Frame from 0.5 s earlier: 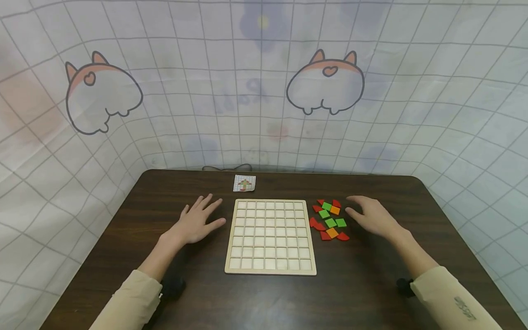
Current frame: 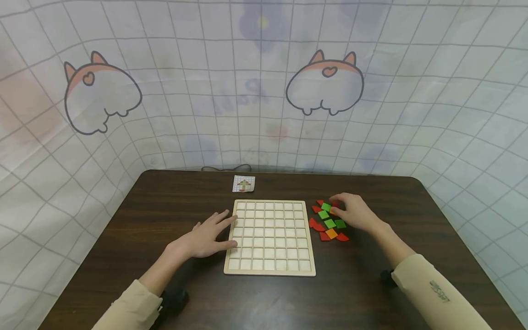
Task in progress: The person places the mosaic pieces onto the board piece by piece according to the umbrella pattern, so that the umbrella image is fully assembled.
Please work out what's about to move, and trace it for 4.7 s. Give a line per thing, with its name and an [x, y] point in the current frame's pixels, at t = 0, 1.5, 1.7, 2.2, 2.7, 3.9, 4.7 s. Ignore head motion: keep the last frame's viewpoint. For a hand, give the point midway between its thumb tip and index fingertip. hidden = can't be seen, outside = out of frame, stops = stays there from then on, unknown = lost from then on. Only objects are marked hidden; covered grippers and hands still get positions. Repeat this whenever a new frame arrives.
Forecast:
red triangle tile: [320, 203] [320, 203] [320, 202] [320, 199] [320, 199] [316, 198] [296, 202]
left hand: [237, 226] [235, 244] [236, 242] unknown
right hand: [326, 204] [318, 201] [318, 201] [316, 198] [317, 198] [313, 197] [293, 201]

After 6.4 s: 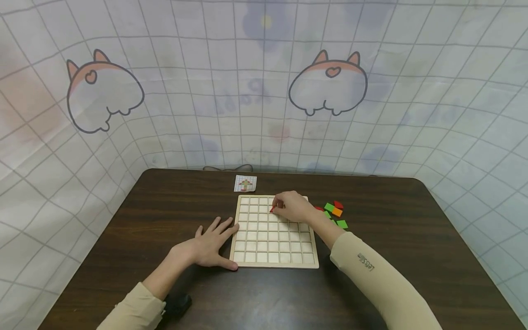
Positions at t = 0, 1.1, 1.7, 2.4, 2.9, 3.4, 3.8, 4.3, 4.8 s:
right hand: [272, 209] [284, 206] [307, 200] [331, 203] [335, 203] [333, 204] [331, 201] [316, 208] [312, 208]

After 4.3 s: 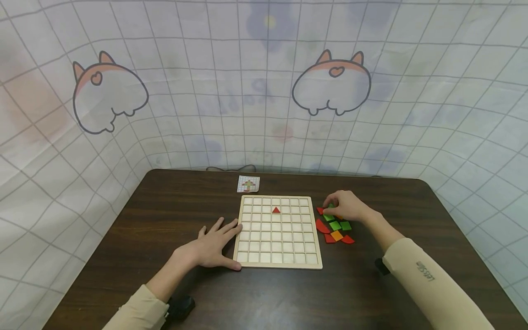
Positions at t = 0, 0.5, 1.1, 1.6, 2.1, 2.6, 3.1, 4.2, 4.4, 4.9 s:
red quarter-circle tile: [321, 211] [319, 210] [319, 208] [319, 207] [313, 205] [297, 208] [282, 213] [266, 217] stops
right hand: [320, 208] [316, 208] [316, 206] [318, 206] [312, 205] [297, 209] [282, 213] [266, 216] stops

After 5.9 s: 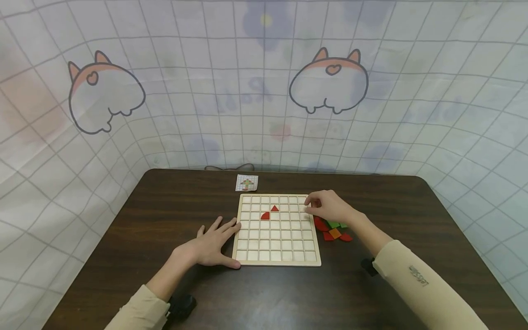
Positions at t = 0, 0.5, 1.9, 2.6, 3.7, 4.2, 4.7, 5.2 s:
green square tile: hidden hidden [326, 203] [324, 202] [322, 202] [311, 206] [298, 209] [288, 212]
right hand: [302, 207] [321, 203] [324, 201] [323, 201] [321, 202] [310, 205] [298, 209] [289, 211]

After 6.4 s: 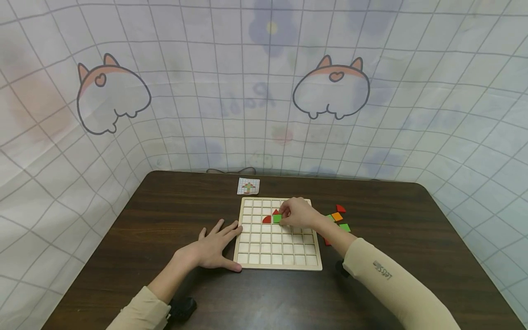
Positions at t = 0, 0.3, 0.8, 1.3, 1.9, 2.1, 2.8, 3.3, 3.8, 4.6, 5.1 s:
right hand: [278, 217] [278, 217] [280, 219] [288, 216] [312, 211] [318, 209] [336, 205] stops

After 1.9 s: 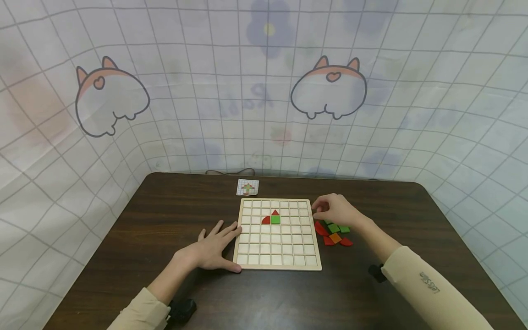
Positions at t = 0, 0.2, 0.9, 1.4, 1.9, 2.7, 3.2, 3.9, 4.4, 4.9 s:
red quarter-circle tile: [339, 208] [339, 208] [339, 208] [339, 208] [338, 208] [338, 209] [340, 204] [325, 206] [310, 210] [296, 213]
right hand: [311, 211] [317, 209] [335, 205] [335, 206] [334, 207] [333, 207] [334, 204] [318, 206] [304, 211] [291, 214]

